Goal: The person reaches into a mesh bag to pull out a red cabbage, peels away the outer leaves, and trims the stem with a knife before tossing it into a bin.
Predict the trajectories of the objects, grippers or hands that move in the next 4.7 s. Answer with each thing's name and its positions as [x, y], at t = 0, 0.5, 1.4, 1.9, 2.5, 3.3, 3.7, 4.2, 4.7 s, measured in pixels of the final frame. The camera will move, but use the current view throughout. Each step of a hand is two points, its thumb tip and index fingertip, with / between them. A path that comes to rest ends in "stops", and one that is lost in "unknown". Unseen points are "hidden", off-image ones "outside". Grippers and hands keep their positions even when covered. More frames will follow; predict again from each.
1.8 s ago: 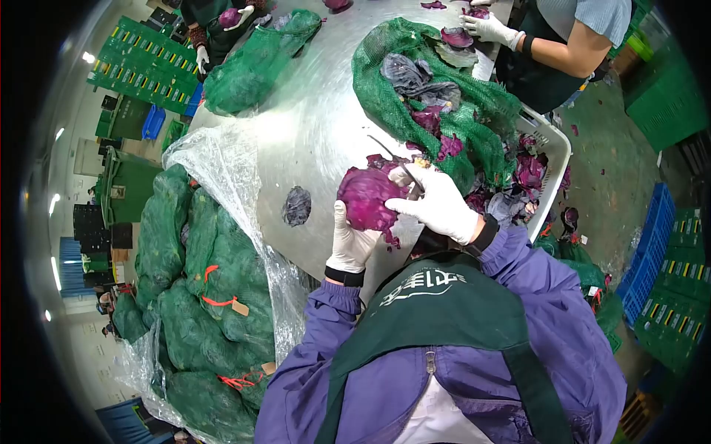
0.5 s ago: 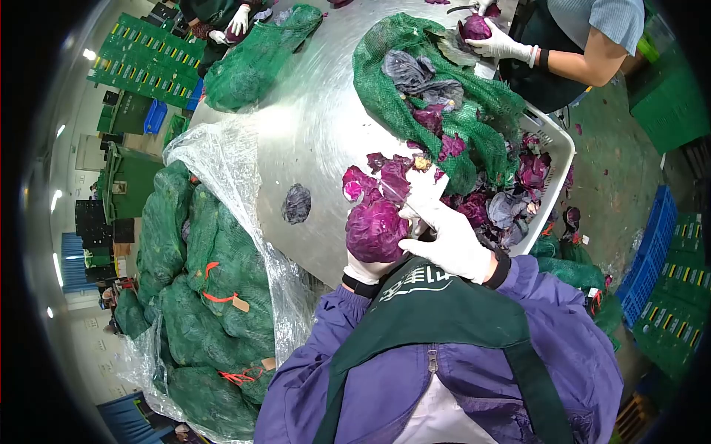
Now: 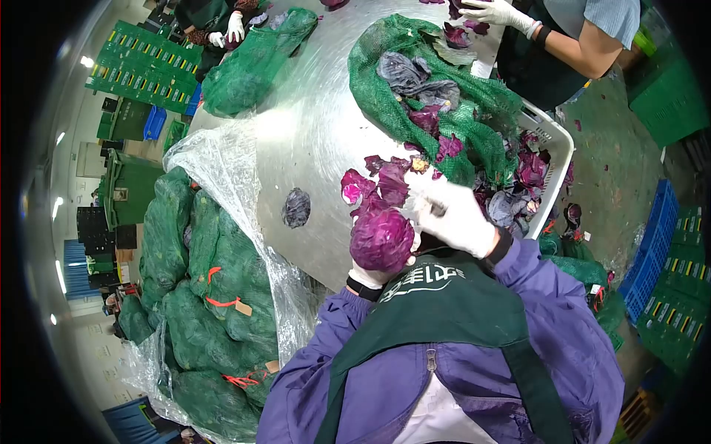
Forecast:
bright purple cabbage: [382, 240] [379, 237] [362, 242] [393, 109] outside stops
red cabbage with grayish outer leaves: [401, 73] [401, 73] [401, 73] [401, 73] [401, 73] [401, 73] [401, 73] [401, 73] [423, 72]
knife with a wooden handle: [427, 202] [410, 231] [449, 156] [428, 123] [394, 39] [415, 204] [459, 202] [471, 192] [471, 172]
left hand: [411, 255]/[405, 227] [410, 249]/[409, 225] [358, 226]/[390, 219] [320, 188]/[342, 166] [297, 213]/[301, 212] [347, 126]/[343, 121] [390, 102]/[387, 94] [396, 75]/[386, 65] [436, 76]/[418, 55]
right hand: [422, 213]/[423, 210] [403, 244]/[390, 228] [445, 176]/[447, 164] [416, 75]/[395, 88] [381, 24]/[380, 26] [407, 221]/[401, 214] [453, 218]/[448, 211] [464, 205]/[460, 199] [463, 187]/[459, 181]

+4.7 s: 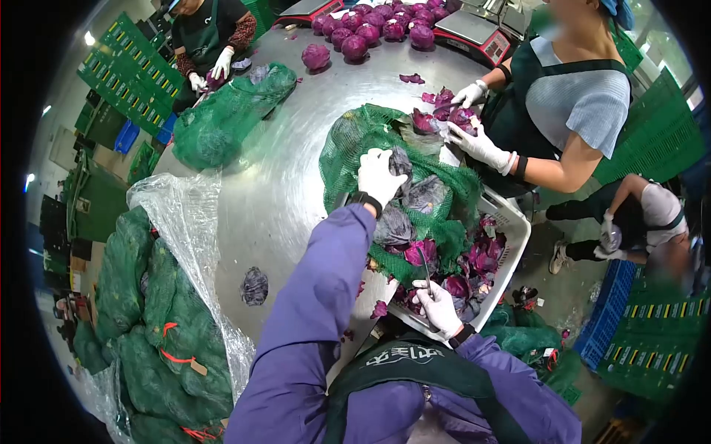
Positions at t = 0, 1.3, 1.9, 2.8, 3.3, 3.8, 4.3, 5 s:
red cabbage with grayish outer leaves: [392, 170] [384, 296] [377, 301] [366, 300] [375, 298] [349, 309] [364, 312] [360, 316]
knife with a wooden handle: [427, 277] [405, 307] [407, 305] [444, 269] [387, 287] [454, 294] [390, 295] [391, 291]
left hand: [404, 180]/[390, 154] [395, 320]/[370, 282] [385, 324]/[362, 285] [376, 320]/[351, 286] [390, 316]/[366, 282] [362, 324]/[333, 293] [373, 340]/[352, 295] [372, 347]/[348, 301]
right hand: [418, 292]/[414, 285] [395, 280]/[399, 275] [408, 315]/[406, 299] [428, 289]/[431, 274] [387, 298]/[391, 286] [444, 296]/[452, 285] [385, 311]/[383, 307] [382, 313]/[378, 297]

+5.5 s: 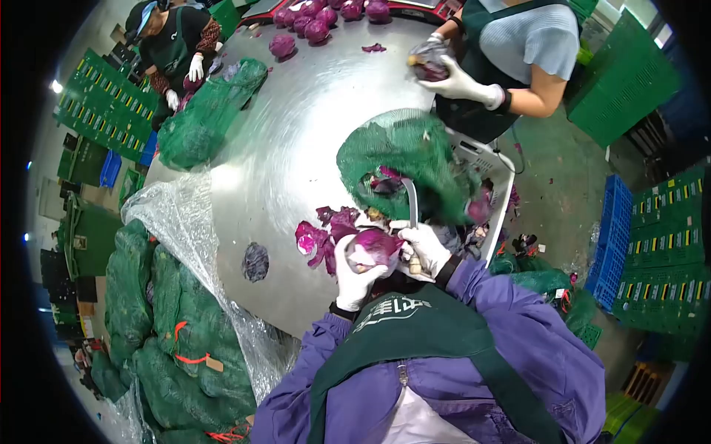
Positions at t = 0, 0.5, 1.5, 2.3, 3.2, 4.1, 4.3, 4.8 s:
red cabbage with grayish outer leaves: [372, 252] [344, 247] [355, 246] [353, 249] [356, 251] [343, 251] stops
knife with a wooden handle: [413, 220] [373, 218] [367, 233] [387, 227] hidden [360, 247] [348, 241] [362, 218]
left hand: [382, 269]/[350, 237] [350, 272]/[321, 223] [373, 265]/[346, 228] [370, 262]/[336, 235] [374, 260]/[335, 240] [363, 263]/[324, 238] [360, 262]/[327, 234] [356, 268]/[326, 236]
right hand: [401, 235]/[393, 227] [367, 225]/[370, 201] [368, 239]/[361, 220] [387, 233]/[387, 211] [378, 228]/[379, 227] [366, 258]/[365, 239] [357, 249]/[354, 224] [351, 231]/[357, 222]

